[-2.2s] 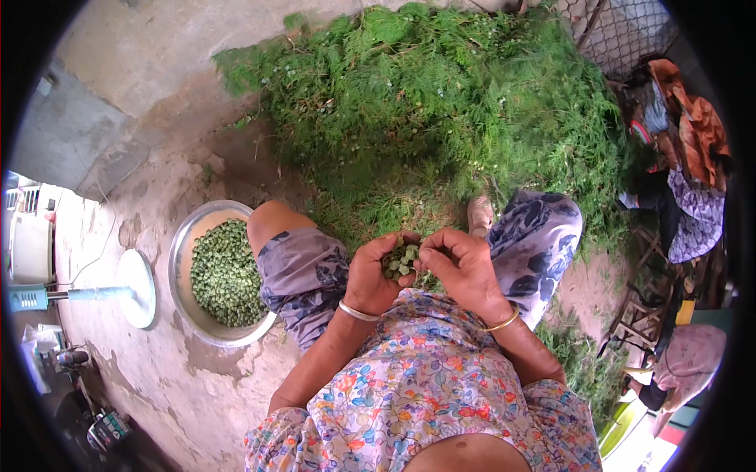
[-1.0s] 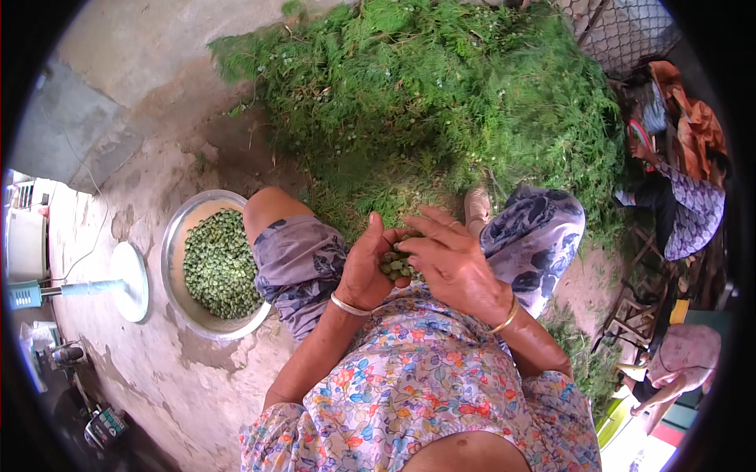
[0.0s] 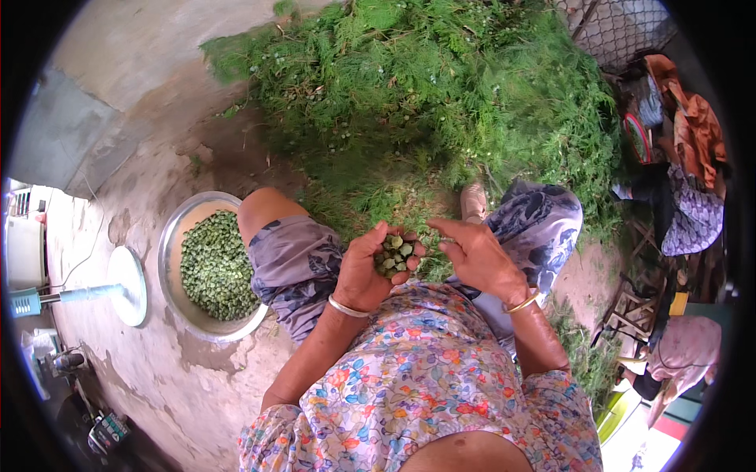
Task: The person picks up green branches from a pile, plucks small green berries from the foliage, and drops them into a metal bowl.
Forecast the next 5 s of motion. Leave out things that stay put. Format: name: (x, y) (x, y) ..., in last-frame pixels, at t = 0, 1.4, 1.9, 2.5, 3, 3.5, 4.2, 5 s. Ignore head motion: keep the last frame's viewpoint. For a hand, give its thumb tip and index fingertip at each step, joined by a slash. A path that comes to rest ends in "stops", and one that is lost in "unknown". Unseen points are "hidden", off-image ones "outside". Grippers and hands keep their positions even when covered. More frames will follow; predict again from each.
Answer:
small thin-stemmed cypress sprig: hidden hidden hidden hidden hidden (385, 121) (353, 130) hidden
left hand: (381, 221)/(406, 234) (190, 267)/(187, 269) (321, 149)/(313, 138) (376, 207)/(383, 185) (378, 225)/(372, 221) (387, 130)/(387, 125) (352, 96)/(360, 112) (370, 238)/(370, 237)
right hand: (446, 239)/(436, 223) (439, 248)/(435, 242) (471, 189)/(480, 183) (472, 136)/(475, 124) (470, 140)/(474, 128) (425, 125)/(421, 114) (443, 79)/(434, 88) (473, 90)/(469, 106)

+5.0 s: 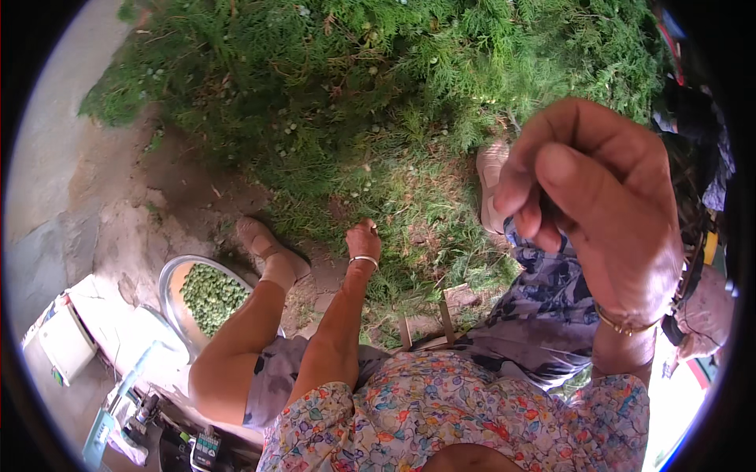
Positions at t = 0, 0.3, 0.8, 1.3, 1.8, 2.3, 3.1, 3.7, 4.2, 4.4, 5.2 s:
left hand: (372, 227)/(371, 226) (369, 223)/(361, 222) (396, 272)/(397, 273) (389, 207)/(381, 207) (380, 228)/(373, 223) (421, 226)/(421, 212) (374, 215)/(374, 217) (344, 210)/(342, 210) (344, 204)/(344, 202) (352, 205)/(352, 205) (362, 202)/(363, 205)
right hand: (551, 136)/(525, 162) (536, 139)/(517, 163) (532, 166)/(514, 186) (549, 175)/(524, 189) (517, 180)/(507, 192) (529, 198)/(513, 194) (503, 218)/(498, 211) (488, 217)/(490, 209) (492, 221)/(493, 210) (493, 222)/(495, 213) (498, 219)/(499, 208)

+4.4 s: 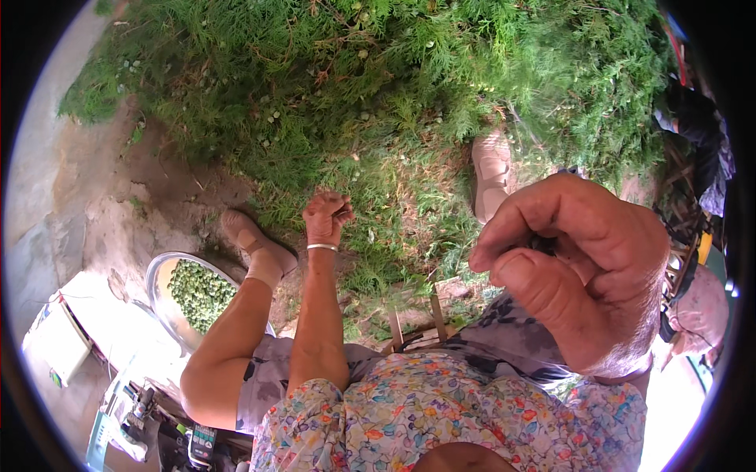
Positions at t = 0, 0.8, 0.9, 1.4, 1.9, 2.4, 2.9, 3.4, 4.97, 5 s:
handful of small green berries: hidden hidden hidden hidden (350, 214) hidden hidden hidden (380, 217) (380, 221)
left hand: (340, 196)/(340, 195) (350, 193)/(352, 195) (356, 181)/(356, 183) (360, 175)/(359, 171) (360, 196)/(360, 192) (404, 254)/(416, 229) (377, 172)/(374, 172) (382, 186)/(383, 189) (392, 207)/(392, 208) (391, 207)/(392, 207)
right hand: (505, 259)/(505, 236) (511, 252)/(509, 231) (509, 249)/(508, 228) (515, 253)/(511, 228) (532, 249)/(528, 223) (542, 250)/(537, 226) (561, 246)/(558, 218) (557, 251)/(552, 222) (575, 240)/(567, 213) (575, 241)/(567, 214)

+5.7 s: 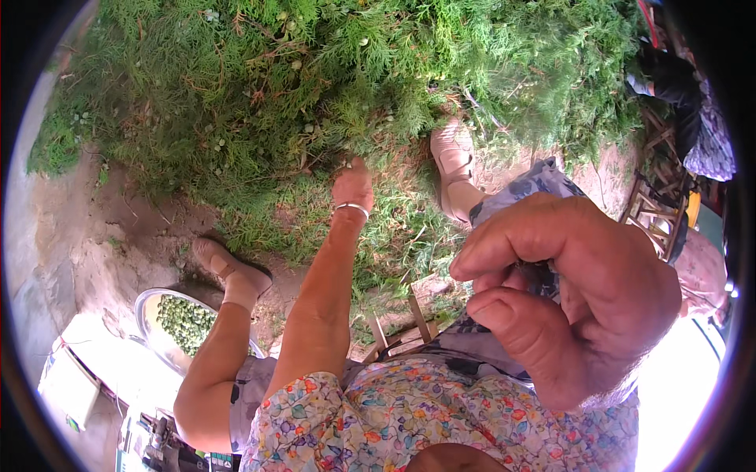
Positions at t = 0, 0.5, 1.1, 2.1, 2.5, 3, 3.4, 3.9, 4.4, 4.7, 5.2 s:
handful of small green berries: (328, 227) (305, 222) (246, 354) (240, 346) (224, 349) (232, 340) (273, 338) (255, 344) (251, 304) (256, 305) (276, 340)
left hand: (359, 177)/(352, 166) (308, 202)/(308, 190) (235, 330)/(238, 317) (216, 320)/(227, 304) (218, 340)/(220, 307) (182, 301)/(234, 291) (238, 298)/(283, 301) (226, 309)/(257, 313) (218, 265)/(239, 265) (221, 274)/(243, 263) (272, 316)/(281, 298)
right hand: (486, 279)/(491, 244) (405, 242)/(397, 230) (263, 352)/(252, 337) (261, 345)/(255, 325) (270, 334)/(264, 317) (272, 342)/(266, 314) (278, 320)/(276, 305) (262, 344)/(250, 316) (269, 332)/(276, 310) (269, 306)/(284, 293) (265, 293)/(282, 292)

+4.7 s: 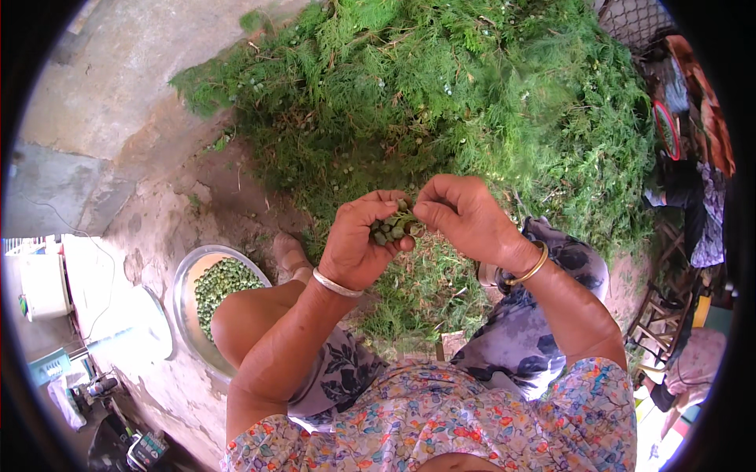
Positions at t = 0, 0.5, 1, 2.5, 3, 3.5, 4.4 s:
handful of small green berries: (392, 227) (401, 242) (394, 257) (345, 238) hidden hidden hidden
heap of stripped cypress leaf scraps: (421, 291) (421, 291) (421, 291) (421, 291) (421, 291) (421, 291) (480, 312)
left hand: (388, 197)/(401, 199) (417, 217)/(420, 216) (411, 236)/(414, 236) (354, 213)/(356, 210) (213, 265)/(200, 267) (379, 271)/(345, 254) (475, 365)/(488, 355)
right hand: (418, 212)/(423, 213) (428, 196)/(430, 204) (432, 200)/(436, 196) (433, 173)/(407, 199) (451, 200)/(449, 203) (513, 196)/(506, 193) (563, 205)/(551, 193)

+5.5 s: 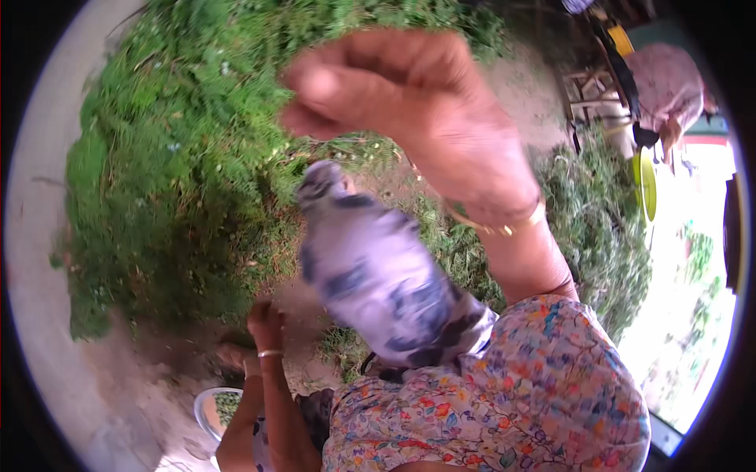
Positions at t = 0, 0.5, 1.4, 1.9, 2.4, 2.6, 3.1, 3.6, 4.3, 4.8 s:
heap of stripped cypress leaf scraps: (449, 242) (410, 248) (488, 213) (488, 211) (488, 211) hidden hidden hidden hidden hidden
leafy green cypress branch: hidden hidden hidden hidden hidden hidden hidden hidden (145, 139) (178, 177)
left hand: (273, 306)/(274, 305) (269, 325)/(268, 323) (280, 307)/(279, 303) (268, 311)/(268, 310) (238, 371)/(226, 354) (224, 409)/(215, 396) (203, 429)/(185, 422) (249, 236)/(240, 240) (159, 164)/(123, 163) (196, 221)/(191, 220)
right hand: (338, 110)/(332, 108) (356, 289)/(344, 269) (466, 260)/(464, 240) (437, 235)/(439, 225) (443, 211)/(440, 200) (437, 161)/(434, 142) (162, 284)/(156, 251) (221, 318)/(216, 302) (242, 315)/(221, 295) (241, 305)/(226, 283)

